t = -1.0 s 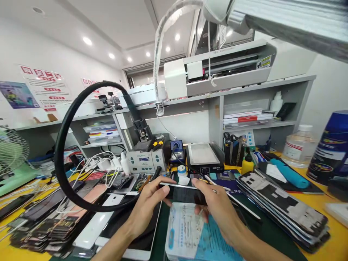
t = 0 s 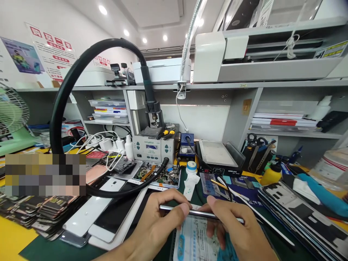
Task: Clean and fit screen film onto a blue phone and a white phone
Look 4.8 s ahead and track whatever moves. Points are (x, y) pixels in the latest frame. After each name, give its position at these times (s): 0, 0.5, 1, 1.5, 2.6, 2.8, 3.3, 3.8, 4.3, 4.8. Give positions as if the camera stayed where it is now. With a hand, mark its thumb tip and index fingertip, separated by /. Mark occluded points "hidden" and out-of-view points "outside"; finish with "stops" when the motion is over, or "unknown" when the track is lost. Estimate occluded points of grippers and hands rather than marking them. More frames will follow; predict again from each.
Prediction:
left hand: (188, 203)/(190, 215) (177, 212)/(191, 213) (181, 213)/(191, 213) (175, 214)/(190, 212) (176, 216)/(190, 214) (179, 213)/(190, 212) (187, 219)/(194, 212) (181, 219)/(193, 211) (182, 217)/(193, 213) (180, 222)/(192, 212)

